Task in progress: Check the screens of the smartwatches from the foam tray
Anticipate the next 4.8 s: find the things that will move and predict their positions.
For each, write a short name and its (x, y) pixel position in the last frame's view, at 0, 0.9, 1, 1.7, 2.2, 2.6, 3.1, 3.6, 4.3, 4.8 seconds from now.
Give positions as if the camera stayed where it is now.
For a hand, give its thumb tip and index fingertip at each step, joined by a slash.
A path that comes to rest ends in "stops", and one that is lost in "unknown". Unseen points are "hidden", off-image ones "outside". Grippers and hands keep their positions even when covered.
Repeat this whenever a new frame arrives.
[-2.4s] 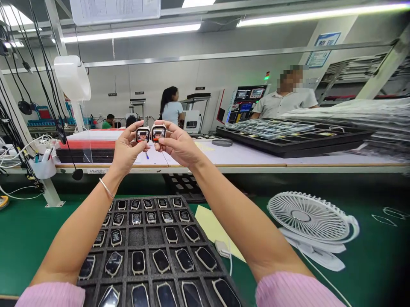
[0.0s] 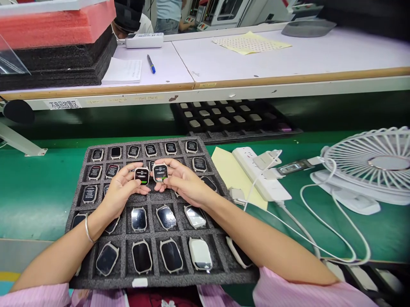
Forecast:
silver smartwatch: (142, 175) (141, 176) (142, 176) (136, 188) (135, 191) stops
silver smartwatch: (160, 172) (159, 173) (162, 175) (160, 184) (159, 191) stops
silver smartwatch: (179, 189) (179, 189) (179, 189) (179, 189) (179, 189) (186, 189) (142, 163) (131, 169) (131, 176) (131, 178)
silver smartwatch: (209, 183) (209, 183) (209, 183) (209, 183) (209, 183) (204, 185) (199, 174) (147, 167) (146, 179) (146, 180)
left hand: (144, 180)/(142, 165) (146, 183)/(141, 166) (143, 177)/(142, 166) (136, 195)/(139, 183) (167, 196)/(164, 185) (188, 197)/(185, 188) (157, 150)/(152, 156) (140, 173)/(137, 161) (139, 180)/(136, 166) (139, 181)/(138, 167)
right hand: (161, 182)/(156, 164) (158, 181)/(155, 166) (157, 177)/(156, 168) (161, 193)/(152, 178) (195, 166)/(189, 158) (202, 187)/(206, 182) (191, 171)/(194, 171) (147, 168)/(144, 157) (150, 182)/(142, 170) (152, 184)/(142, 171)

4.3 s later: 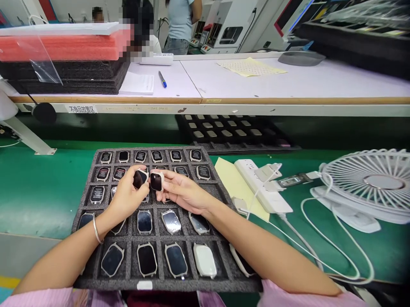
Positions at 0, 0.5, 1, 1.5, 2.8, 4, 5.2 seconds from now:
silver smartwatch: (140, 178) (140, 180) (140, 179) (141, 179) (141, 179) (147, 177) (149, 180)
silver smartwatch: (156, 181) (157, 182) (157, 184) (160, 180) (161, 181) (165, 176) (165, 179)
left hand: (147, 183)/(145, 169) (147, 184)/(146, 170) (149, 183)/(146, 170) (149, 184)/(147, 171) (149, 184)/(146, 170) (146, 169)/(146, 163) (152, 183)/(148, 172)
right hand: (160, 184)/(151, 173) (163, 185)/(151, 174) (164, 187)/(151, 176) (166, 184)/(154, 171) (166, 183)/(154, 171) (168, 171)/(162, 167) (164, 185)/(160, 171)

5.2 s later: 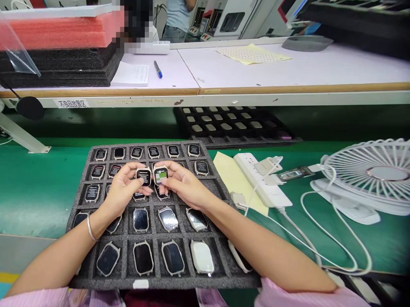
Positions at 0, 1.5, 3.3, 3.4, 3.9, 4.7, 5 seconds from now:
silver smartwatch: (143, 177) (146, 180) (62, 205) (41, 190) (65, 208) (73, 193) (73, 193)
silver smartwatch: (161, 176) (163, 176) outside (274, 218) (256, 207) (250, 193) (253, 196)
dark grey foam tray of smartwatches: (152, 197) (152, 197) (152, 197) (152, 197) (151, 197) (153, 184) (154, 187)
left hand: (147, 180)/(143, 169) (146, 180)/(146, 170) (77, 219)/(49, 172) (58, 197)/(38, 171) (75, 209)/(67, 196) (81, 195)/(78, 184) (81, 197)/(78, 185)
right hand: (159, 181)/(155, 167) (159, 183)/(158, 169) outside/(241, 287) (256, 231)/(266, 195) (255, 210)/(251, 200) (257, 197)/(245, 189) (259, 200)/(249, 190)

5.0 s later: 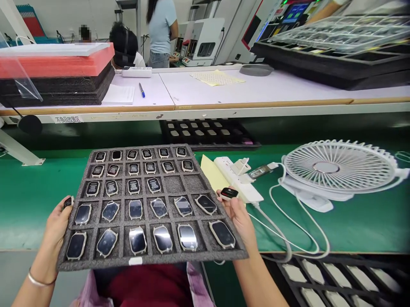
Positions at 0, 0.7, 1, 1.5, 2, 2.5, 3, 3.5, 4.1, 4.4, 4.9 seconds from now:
silver smartwatch: (68, 202) (125, 167) (133, 168) (135, 169) (136, 171) (140, 175) (139, 171) (119, 86) (109, 24) (118, 46) (132, 146)
silver smartwatch: (229, 194) (175, 158) (152, 167) (152, 168) (153, 169) (156, 170) (154, 169) (154, 80) outside (163, 24) (153, 144)
left hand: (76, 205)/(72, 194) (137, 178)/(131, 151) (139, 173)/(134, 154) (140, 179)/(136, 159) (143, 177)/(137, 162) (142, 176)/(140, 165) (137, 177)/(139, 162) (124, 106)/(119, 50) (130, 60)/outside (135, 71)/outside (141, 157)/(133, 128)
right hand: (232, 196)/(226, 190) (178, 168)/(173, 146) (153, 175)/(148, 157) (152, 177)/(149, 160) (151, 175)/(149, 161) (150, 172)/(151, 163) (151, 173)/(150, 161) (160, 56)/(150, 53) (158, 37)/outside (161, 54)/outside (153, 159)/(148, 132)

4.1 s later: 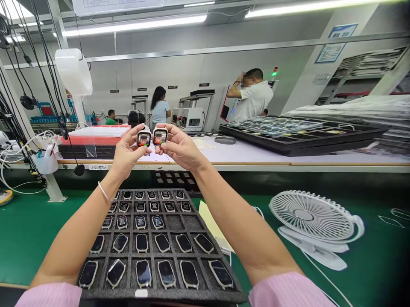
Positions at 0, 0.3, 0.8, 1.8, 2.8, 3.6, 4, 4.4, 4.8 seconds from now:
silver smartwatch: (143, 139) (145, 143) (145, 184) (147, 204) (143, 204) stops
silver smartwatch: (160, 136) (161, 141) (158, 184) (158, 203) (157, 206) (159, 206) stops
left hand: (150, 149)/(145, 125) (151, 152)/(147, 130) (151, 191)/(147, 174) (150, 205)/(148, 196) (146, 208)/(143, 196) stops
right hand: (159, 146)/(157, 127) (160, 149)/(158, 132) (158, 193)/(155, 176) (157, 206)/(155, 197) (158, 213)/(155, 199) (158, 211)/(156, 199) stops

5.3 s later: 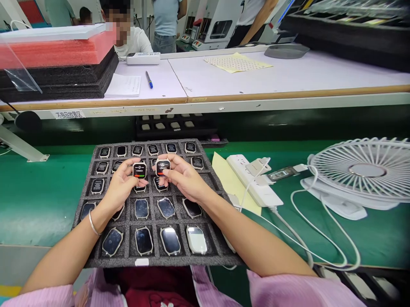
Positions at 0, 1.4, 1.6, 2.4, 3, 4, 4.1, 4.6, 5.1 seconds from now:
silver smartwatch: (140, 171) (138, 172) (139, 171) (138, 173) (185, 182) (176, 189) (176, 189) hidden hidden
silver smartwatch: (163, 168) hidden (194, 162) (162, 172) (208, 181) (203, 181) stops
silver smartwatch: (87, 210) (87, 210) (87, 210) (87, 210) (87, 210) (90, 212) (93, 213) (123, 168) (132, 174)
silver smartwatch: (118, 213) (118, 213) (118, 213) (118, 213) (118, 213) (106, 219) (111, 223) (144, 178) (143, 179)
left hand: (141, 180)/(139, 161) (138, 181)/(139, 161) (138, 179)/(139, 161) (147, 177)/(140, 164) (187, 189)/(186, 175) (94, 214)/(90, 206) (94, 215)/(95, 206) (133, 173)/(131, 158) (142, 176)/(138, 164)

